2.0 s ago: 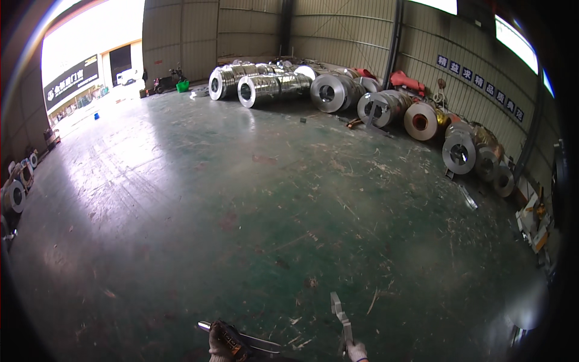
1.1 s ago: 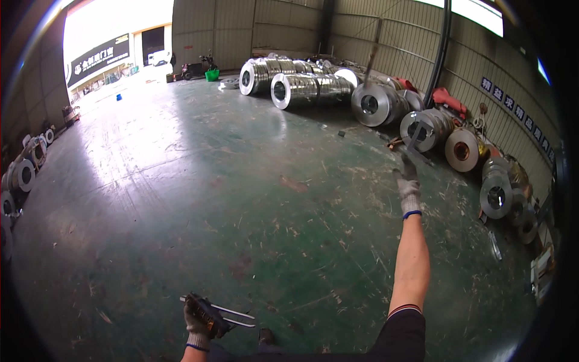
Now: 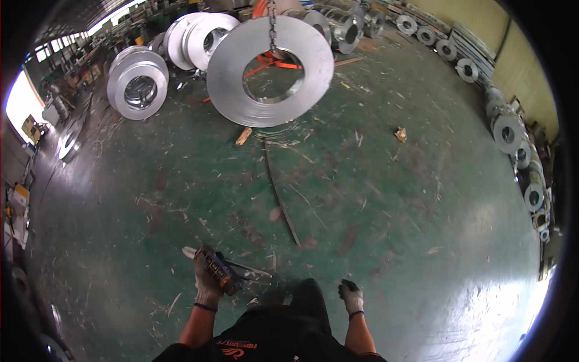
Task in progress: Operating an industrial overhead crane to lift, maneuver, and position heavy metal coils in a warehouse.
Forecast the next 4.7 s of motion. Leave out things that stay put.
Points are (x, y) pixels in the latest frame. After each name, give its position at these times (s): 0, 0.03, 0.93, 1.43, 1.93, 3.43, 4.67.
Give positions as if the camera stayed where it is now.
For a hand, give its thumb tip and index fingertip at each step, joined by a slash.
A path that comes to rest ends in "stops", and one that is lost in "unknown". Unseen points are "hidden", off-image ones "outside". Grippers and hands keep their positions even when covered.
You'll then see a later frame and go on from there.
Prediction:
crane remote control and metal snips: (220, 271) (220, 271) (181, 248) (156, 177) (173, 122) (206, 76) (197, 86)
large narrow steel coil on a chain sling: (271, 71) (271, 71) (271, 71) (271, 71) (271, 71) (264, 35) (294, 85)
left hand: (202, 253)/(212, 251) (199, 254)/(208, 252) (158, 248)/(161, 241) (139, 172)/(145, 170) (160, 115)/(166, 116) (200, 72)/(204, 76) (194, 82)/(196, 85)
right hand: (346, 289)/(345, 286) (339, 281)/(339, 278) (253, 175)/(254, 176) (234, 121)/(236, 123) (292, 64)/(299, 59) (292, 33)/(300, 29) (294, 93)/(295, 99)

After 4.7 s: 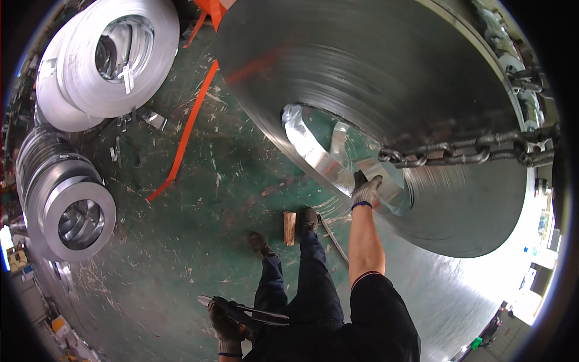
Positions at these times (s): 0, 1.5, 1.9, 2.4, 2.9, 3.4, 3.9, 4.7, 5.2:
crane remote control and metal snips: (234, 316) (283, 337) (267, 344) (274, 343) (269, 340) (257, 345) (248, 344) (265, 329) (262, 328)
large narrow steel coil on a chain sling: (364, 134) (402, 212) (404, 210) (404, 178) (382, 121) (349, 72) (326, 59) (344, 87) (372, 125)
left hand: (213, 306)/(220, 301) (270, 327)/(277, 321) (249, 336)/(254, 329) (255, 337)/(262, 330) (249, 334)/(256, 327) (238, 341)/(245, 335) (226, 344)/(230, 333) (236, 327)/(242, 317) (233, 323)/(241, 315)
right hand: (383, 177)/(377, 175) (405, 279)/(398, 279) (390, 265)/(378, 275) (388, 224)/(401, 210) (332, 240)/(327, 225) (312, 230)/(311, 213) (399, 222)/(415, 196) (474, 130)/(487, 133) (513, 200)/(509, 189)

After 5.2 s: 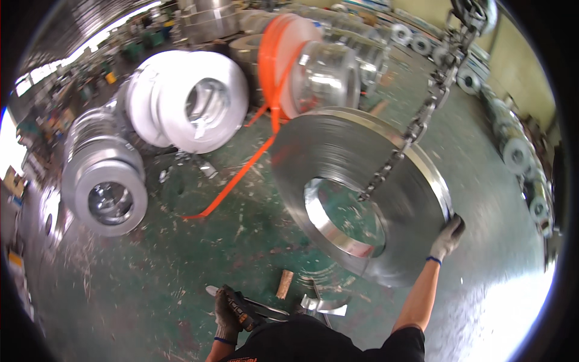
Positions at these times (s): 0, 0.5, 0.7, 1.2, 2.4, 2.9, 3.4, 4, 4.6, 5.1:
crane remote control and metal snips: (242, 309) (235, 312) (235, 312) (230, 314) (199, 346) (189, 354) (172, 330) (160, 271) (170, 247) (176, 239)
large narrow steel coil on a chain sling: (358, 199) (375, 230) (386, 244) (377, 263) (312, 258) (295, 252) (274, 259) (301, 199) (327, 212) (392, 229)
left hand: (221, 292)/(230, 291) (214, 293)/(224, 294) (212, 292)/(224, 293) (211, 295)/(222, 295) (177, 337)/(185, 330) (166, 346)/(170, 341) (150, 319)/(158, 315) (145, 254)/(155, 254) (165, 237)/(175, 233) (168, 235)/(184, 227)
right hand: (458, 218)/(457, 216) (480, 235)/(480, 231) (462, 216)/(471, 209) (478, 245)/(494, 241) (286, 216)/(304, 201) (269, 216)/(283, 203) (274, 255)/(298, 252) (289, 251)/(330, 243) (363, 278)/(400, 278) (444, 327)/(468, 336)

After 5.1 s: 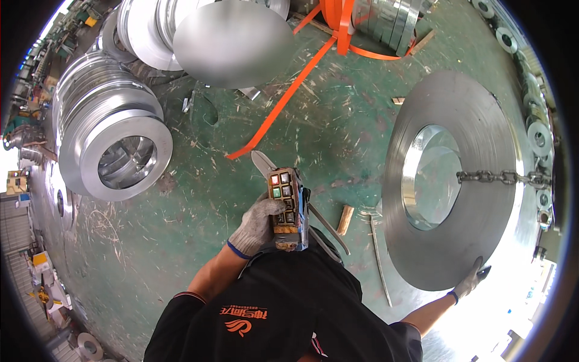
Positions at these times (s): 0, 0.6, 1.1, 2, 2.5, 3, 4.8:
crane remote control and metal snips: (288, 209) (304, 210) (304, 209) (303, 200) (285, 207) (262, 224) (227, 254)
large narrow steel coil on a chain sling: (447, 179) (433, 206) (431, 218) (434, 202) (431, 186) (427, 166) (413, 168)
left hand: (279, 207)/(289, 186) (303, 206)/(305, 188) (304, 202)/(306, 177) (302, 206)/(302, 177) (281, 217)/(282, 187) (259, 235)/(259, 202) (223, 267)/(224, 232)
right hand: (474, 270)/(489, 281) (464, 280)/(468, 286) (461, 290)/(473, 294) (466, 265)/(471, 271) (462, 245)/(469, 254) (454, 223)/(469, 230) (438, 225)/(459, 233)

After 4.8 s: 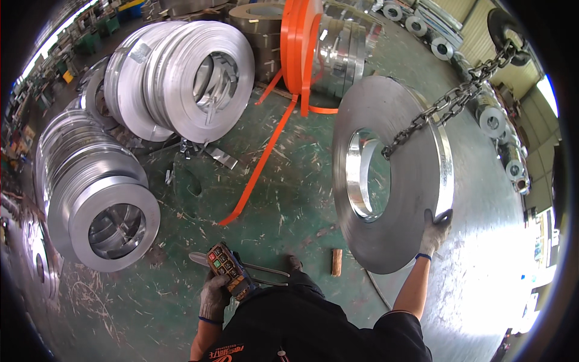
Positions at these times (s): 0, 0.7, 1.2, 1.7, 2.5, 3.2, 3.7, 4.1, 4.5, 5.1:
crane remote control and metal snips: (232, 272) (190, 273) (168, 245) (146, 211) (109, 196) (107, 190) (117, 172) (125, 158) (126, 151) (129, 150)
large narrow steel coil on a chain sling: (387, 175) (389, 185) (376, 181) (345, 165) (252, 108) (212, 85) (213, 77) (220, 75) (231, 80) (242, 90)
left hand: (228, 282)/(229, 256) (183, 281)/(188, 255) (161, 250)/(170, 229) (139, 216)/(151, 199) (102, 199)/(115, 185) (101, 194)/(112, 180) (109, 175)/(124, 164) (116, 158)/(131, 152) (118, 151)/(134, 144) (121, 150)/(137, 144)
right hand: (429, 213)/(454, 211) (437, 228)/(462, 228) (428, 242)/(454, 245) (385, 234)/(423, 224) (263, 139)/(303, 123) (214, 99)/(247, 80) (210, 106)/(232, 79) (215, 108)/(238, 83) (228, 118)/(248, 91) (239, 132)/(262, 104)

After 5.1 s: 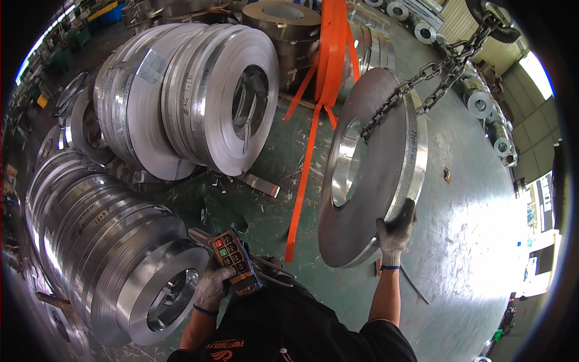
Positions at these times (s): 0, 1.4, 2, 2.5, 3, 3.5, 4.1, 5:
crane remote control and metal snips: (236, 262) (220, 280) (220, 318) (224, 338) (218, 340) hidden hidden hidden
large narrow steel coil on a chain sling: (370, 167) (336, 174) (308, 197) (289, 234) (291, 219) (308, 193) (334, 166) (362, 186)
left hand: (232, 272)/(233, 244) (217, 293)/(216, 261) (220, 333)/(213, 300) (225, 352)/(214, 318) (218, 346)/(209, 322) (209, 338)/(210, 332) (215, 285)/(224, 282) (217, 252)/(227, 244)
right hand: (382, 222)/(411, 203) (331, 228)/(335, 218) (293, 225)/(295, 218) (279, 234)/(282, 229) (301, 227)/(310, 216) (292, 237)/(305, 224) (324, 233)/(344, 219) (357, 246)/(376, 232)

